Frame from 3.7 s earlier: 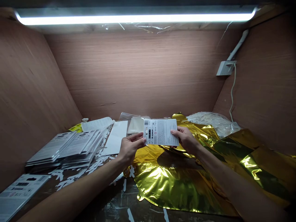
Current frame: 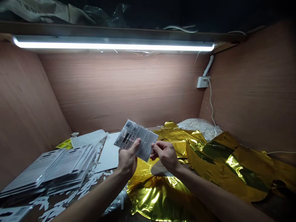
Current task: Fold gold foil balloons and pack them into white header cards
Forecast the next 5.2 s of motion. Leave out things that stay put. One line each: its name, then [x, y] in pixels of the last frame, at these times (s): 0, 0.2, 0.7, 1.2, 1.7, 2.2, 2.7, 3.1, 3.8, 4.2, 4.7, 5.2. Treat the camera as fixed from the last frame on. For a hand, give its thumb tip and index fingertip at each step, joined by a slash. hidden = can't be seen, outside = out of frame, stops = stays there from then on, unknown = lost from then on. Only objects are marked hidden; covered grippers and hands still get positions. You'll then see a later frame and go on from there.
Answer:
white printed header card packet: [136, 140] [135, 140] [129, 138] [129, 136] [124, 164] [123, 170] [124, 175] [124, 177] [129, 164] [133, 167] [126, 165] [130, 176]
thin white straw: hidden hidden hidden [159, 121] [144, 157] [142, 167] [142, 160] hidden hidden hidden hidden hidden
left hand: [142, 139]/[138, 138] [139, 139]/[136, 137] [129, 135]/[129, 134] [125, 136]/[127, 132] [121, 163]/[124, 159] [119, 171]/[123, 165] [120, 175]/[121, 172] [123, 176]/[122, 177] [127, 178]/[129, 166] [135, 180]/[136, 174] [125, 178]/[128, 170] [125, 176]/[124, 194]
right hand: [151, 144]/[153, 153] [150, 145]/[152, 152] [172, 129]/[172, 126] [163, 119]/[165, 118] [151, 154]/[150, 150] [149, 164]/[149, 158] [150, 163]/[147, 160] [148, 170]/[140, 161] [148, 172]/[143, 175] [131, 196]/[132, 199] [156, 146]/[157, 150] [148, 181]/[146, 186]

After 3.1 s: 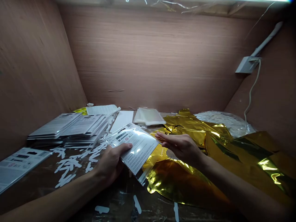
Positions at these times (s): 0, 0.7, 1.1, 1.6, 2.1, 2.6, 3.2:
white printed header card packet: [134, 147] [142, 136] [145, 139] [137, 137] [140, 148] [143, 150] [137, 154]
left hand: [133, 146]/[132, 146] [138, 148]/[141, 138] [146, 152]/[148, 147] [135, 149]/[139, 143] [136, 145]/[133, 161] [139, 165]/[141, 168] [127, 166]/[133, 165]
right hand: [163, 145]/[156, 134] [161, 148]/[155, 149] [140, 165]/[141, 169] [174, 124]/[174, 128] [159, 157]/[156, 161] [158, 159]/[158, 160] [153, 159]/[152, 157]

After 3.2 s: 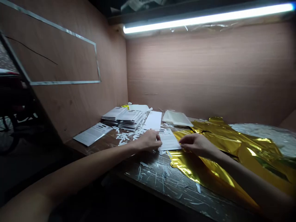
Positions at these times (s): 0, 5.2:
white printed header card packet: [167, 139] [93, 132]
gold foil balloon: [201, 166] [162, 145]
left hand: [159, 145]/[163, 146] [153, 138]/[155, 131]
right hand: [180, 146]/[179, 145] [192, 150]/[195, 154]

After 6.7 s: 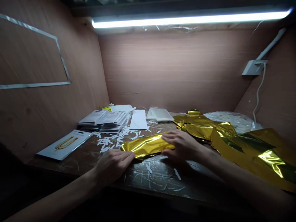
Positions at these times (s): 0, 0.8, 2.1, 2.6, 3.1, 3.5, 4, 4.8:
gold foil balloon: [147, 146] [145, 144] [161, 138] [163, 143] [161, 145] [157, 146] [159, 144] [159, 145]
left hand: [131, 156]/[136, 158] [120, 144]/[122, 139] [147, 157]/[151, 150] [150, 159]/[152, 155] [148, 162]/[153, 156] [149, 161]/[153, 159] [149, 159]/[152, 155] [150, 161]/[156, 160]
right hand: [158, 157]/[155, 140] [156, 144]/[154, 148] [184, 118]/[183, 120] [174, 133]/[175, 130] [173, 138]/[175, 135] [174, 143]/[164, 140] [179, 132]/[173, 128] [172, 138]/[174, 139]

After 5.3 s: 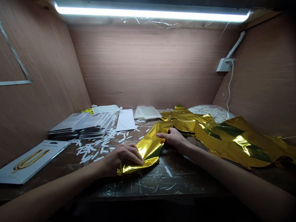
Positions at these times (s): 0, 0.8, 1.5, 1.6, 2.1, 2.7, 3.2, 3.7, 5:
left hand: [140, 170]/[146, 168] [140, 169]/[147, 166] [139, 169]/[146, 164] [140, 168]/[146, 164] [140, 167]/[146, 164] [140, 166]/[145, 164] [139, 164]/[146, 164] [135, 162]/[139, 161] [136, 168]/[145, 163]
right hand: [157, 135]/[158, 135] [159, 142]/[151, 138] [162, 139]/[153, 132] [161, 137]/[154, 132] [158, 132]/[161, 131] unknown

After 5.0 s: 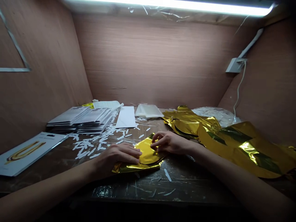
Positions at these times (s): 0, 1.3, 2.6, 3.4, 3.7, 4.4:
gold foil balloon: [146, 153] [153, 150] [153, 151] [158, 154] stops
left hand: [133, 171]/[143, 166] [157, 141]/[144, 146] [154, 136]/[153, 139] [157, 146]/[159, 149] [156, 159]/[157, 160] [158, 164]/[161, 149]
right hand: [157, 152]/[150, 149] [158, 155]/[152, 146] [158, 154]/[150, 140] [160, 156]/[151, 143] [159, 152]/[151, 138] [154, 141]/[155, 143]

